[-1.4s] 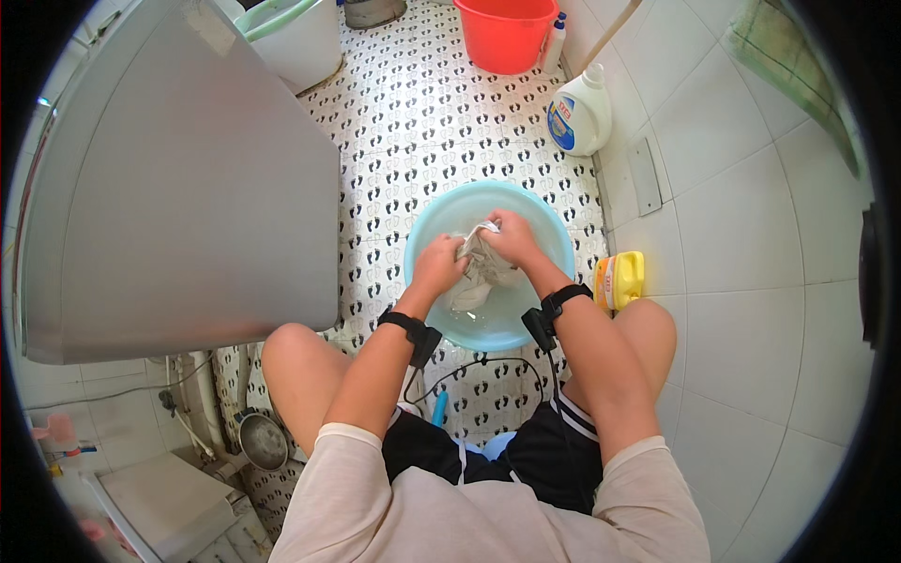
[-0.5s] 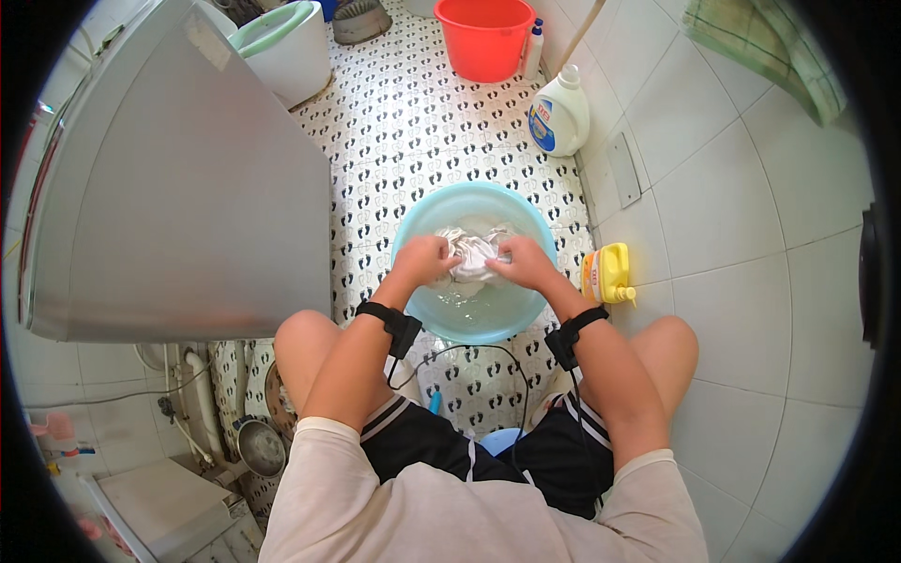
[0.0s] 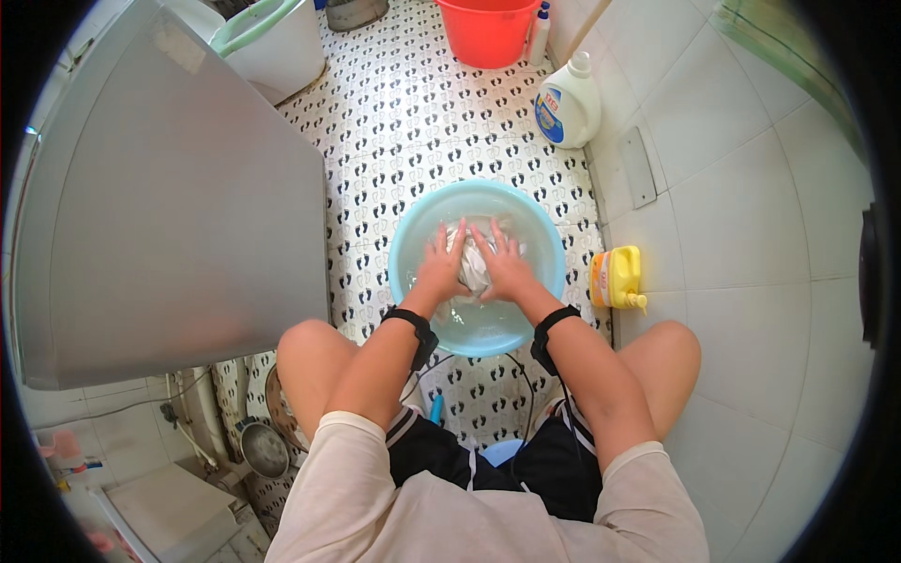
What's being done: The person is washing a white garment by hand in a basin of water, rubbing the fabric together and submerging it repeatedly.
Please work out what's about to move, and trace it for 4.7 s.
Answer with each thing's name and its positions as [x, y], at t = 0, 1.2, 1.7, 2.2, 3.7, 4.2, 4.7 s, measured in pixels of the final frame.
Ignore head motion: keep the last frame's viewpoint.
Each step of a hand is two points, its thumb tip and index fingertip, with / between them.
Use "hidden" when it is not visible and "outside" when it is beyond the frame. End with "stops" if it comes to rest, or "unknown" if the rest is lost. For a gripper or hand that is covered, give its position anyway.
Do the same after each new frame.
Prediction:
white garment: [474, 259] [472, 260] [473, 267] [475, 270] [464, 261] [472, 272] [469, 284]
left hand: [466, 291]/[466, 222] [469, 284]/[452, 250] [463, 261]/[450, 250] [461, 273]/[468, 240] [442, 229]/[438, 222] [458, 283]/[455, 237] [458, 304]/[459, 251]
right hand: [486, 300]/[473, 230] [478, 276]/[482, 240] [492, 245]/[492, 239] [499, 257]/[505, 238] [487, 244]/[502, 229] [485, 290]/[487, 247] [484, 298]/[471, 257]

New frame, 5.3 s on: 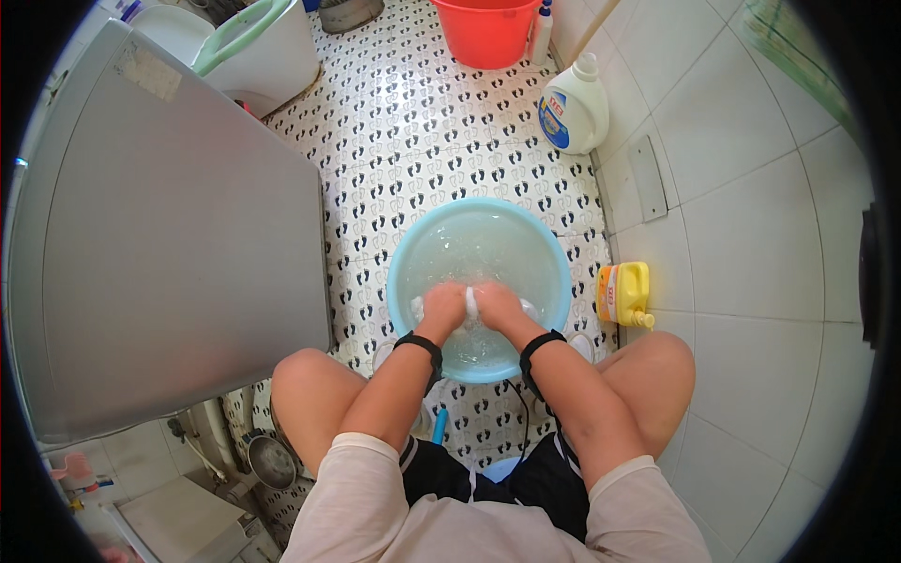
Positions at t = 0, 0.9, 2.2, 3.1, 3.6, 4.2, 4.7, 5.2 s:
white garment: [470, 304] [469, 281] [472, 300] [466, 302] [468, 290] [467, 273] [476, 280] [479, 287]
left hand: [458, 305]/[461, 303] [456, 270]/[445, 258] [460, 330]/[466, 257] [457, 311]/[456, 298] [459, 309]/[448, 279] [455, 268]/[448, 249] [462, 288]/[454, 267] [468, 325]/[466, 261]
right hand: [478, 303]/[475, 297] [484, 275]/[488, 253] [495, 318]/[488, 255] [476, 305]/[474, 290] [488, 303]/[490, 261] [483, 271]/[494, 253] [484, 299]/[495, 271] [487, 317]/[485, 256]

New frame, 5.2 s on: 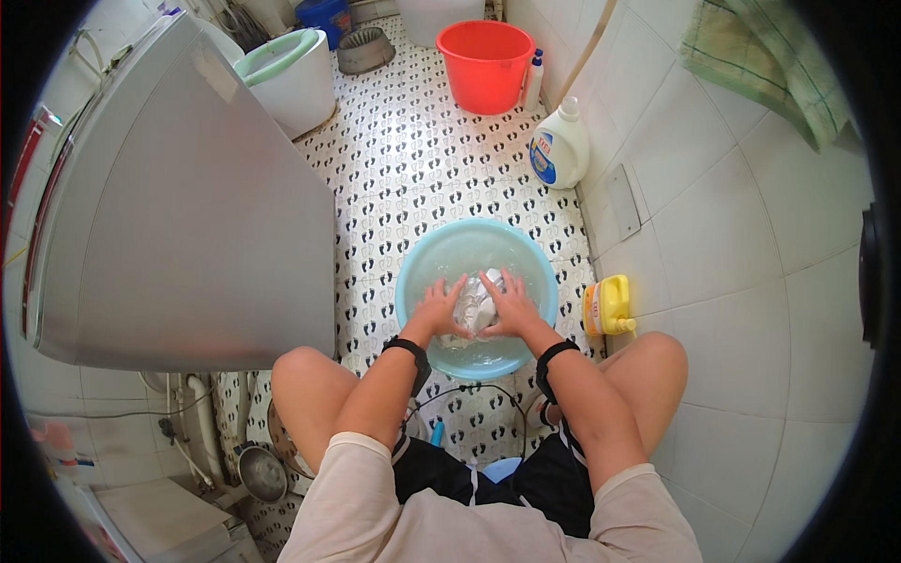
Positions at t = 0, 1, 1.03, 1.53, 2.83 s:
white garment: [476, 303] [466, 310] [466, 312] [463, 304] [474, 275]
left hand: [466, 338]/[464, 280] [456, 311]/[457, 313] [456, 312]/[456, 314] [459, 325]/[448, 307] [475, 269]/[476, 254]
right hand: [483, 331]/[481, 274] [477, 309]/[473, 297] [476, 313]/[471, 301] [472, 321]/[471, 292] [487, 285]/[485, 245]

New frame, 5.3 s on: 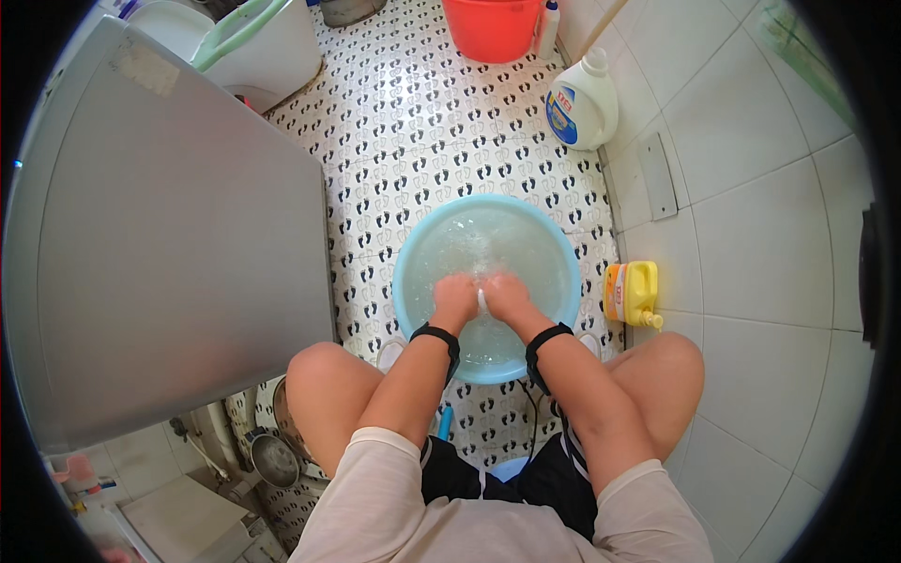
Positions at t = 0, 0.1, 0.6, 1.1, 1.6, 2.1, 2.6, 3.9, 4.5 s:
white garment: [481, 298] [484, 299] [483, 280] [473, 269] [471, 250] [499, 261] [506, 293] [485, 247] [491, 270]
left hand: [471, 300]/[471, 292] [471, 303]/[471, 299] [477, 311]/[460, 274] [481, 255]/[458, 241] [452, 231]/[425, 206] [468, 243]/[446, 224] [488, 281]/[498, 238] [453, 231]/[452, 212] [473, 300]/[471, 250]
right hand: [484, 288]/[483, 287] [488, 293]/[488, 292] [491, 300]/[498, 256] [482, 295]/[496, 263] [493, 259]/[513, 247] [528, 234]/[528, 215] [500, 253]/[503, 228] [514, 241]/[532, 212] [500, 295]/[509, 241]

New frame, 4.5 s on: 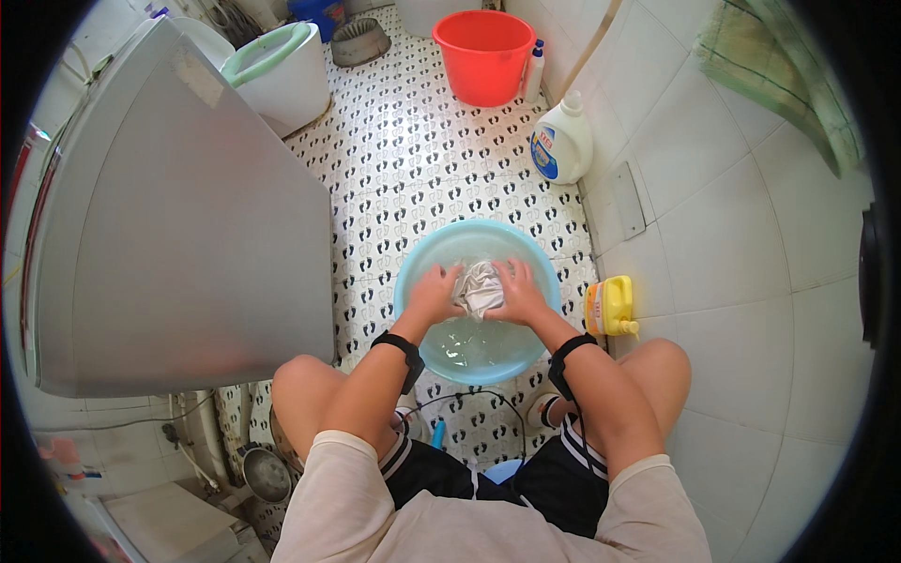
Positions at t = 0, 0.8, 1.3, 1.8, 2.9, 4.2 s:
white garment: [479, 289] [475, 300] [471, 306] [471, 301] [476, 285] [486, 260]
left hand: [463, 316]/[460, 272] [476, 309]/[466, 286] [466, 315]/[464, 311] [464, 317]/[454, 298] [433, 232]/[431, 233] [475, 249]/[477, 217]
right hand: [488, 312]/[494, 262] [484, 310]/[479, 288] [481, 315]/[479, 310] [480, 316]/[481, 294] [506, 289]/[519, 275] [504, 223]/[498, 205]

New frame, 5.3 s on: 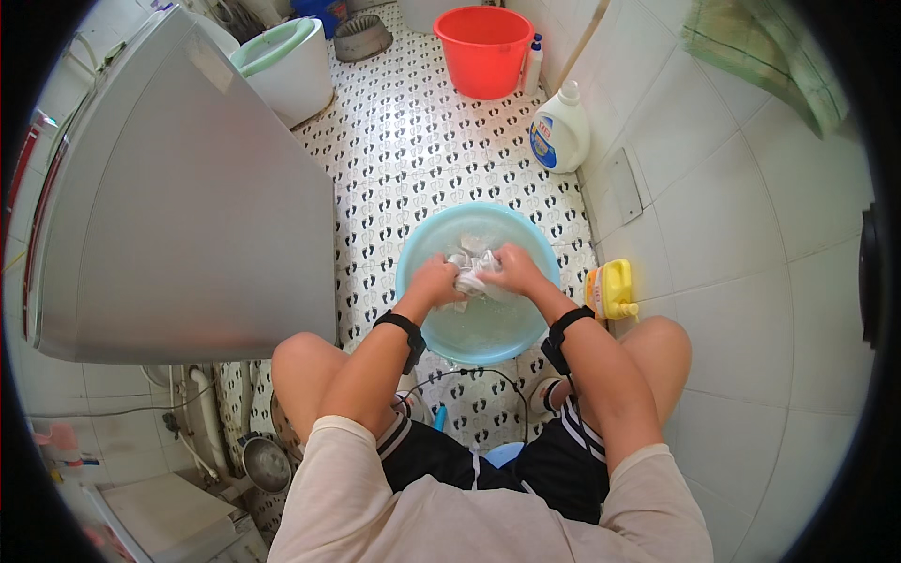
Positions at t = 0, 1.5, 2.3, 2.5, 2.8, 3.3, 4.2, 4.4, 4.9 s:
white garment: [474, 272] [470, 296] [471, 279] [472, 273] [477, 265] [476, 255] [477, 280] [478, 290] [473, 295]
left hand: [463, 303]/[454, 279] [457, 291]/[457, 291] [472, 270]/[460, 254] [465, 241]/[452, 231] [464, 243]/[451, 199] [451, 223]/[456, 215] [454, 296]/[476, 241] [457, 293]/[469, 259] [464, 293]/[463, 279]
right hand: [478, 278]/[493, 266] [479, 297]/[478, 291] [486, 300]/[487, 260] [484, 271]/[492, 242] [493, 226]/[504, 202] [493, 222]/[504, 204] [492, 310]/[480, 252] [490, 301]/[484, 265] [477, 297]/[481, 283]

